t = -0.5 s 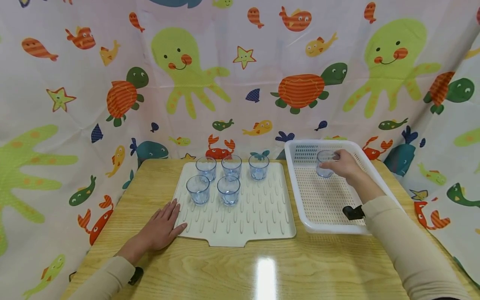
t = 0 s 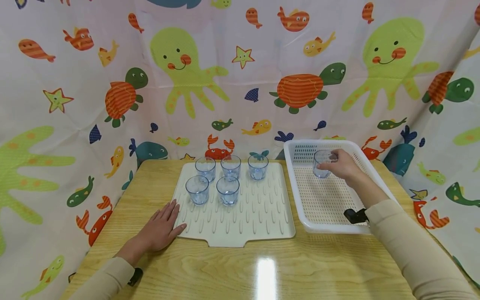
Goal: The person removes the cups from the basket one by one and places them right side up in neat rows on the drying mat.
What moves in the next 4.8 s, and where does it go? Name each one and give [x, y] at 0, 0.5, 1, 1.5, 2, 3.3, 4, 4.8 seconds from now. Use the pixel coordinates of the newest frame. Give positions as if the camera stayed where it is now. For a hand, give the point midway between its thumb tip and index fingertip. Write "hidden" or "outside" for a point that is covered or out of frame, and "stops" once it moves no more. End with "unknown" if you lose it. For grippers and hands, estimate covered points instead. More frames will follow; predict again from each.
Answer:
clear blue-tinted cup: [323, 164] [319, 162] [317, 160] [314, 161] [308, 164] [272, 182] [254, 190] hidden
right hand: [322, 159] [321, 157] [317, 155] [314, 155] [309, 159] [273, 178] [256, 184] unknown

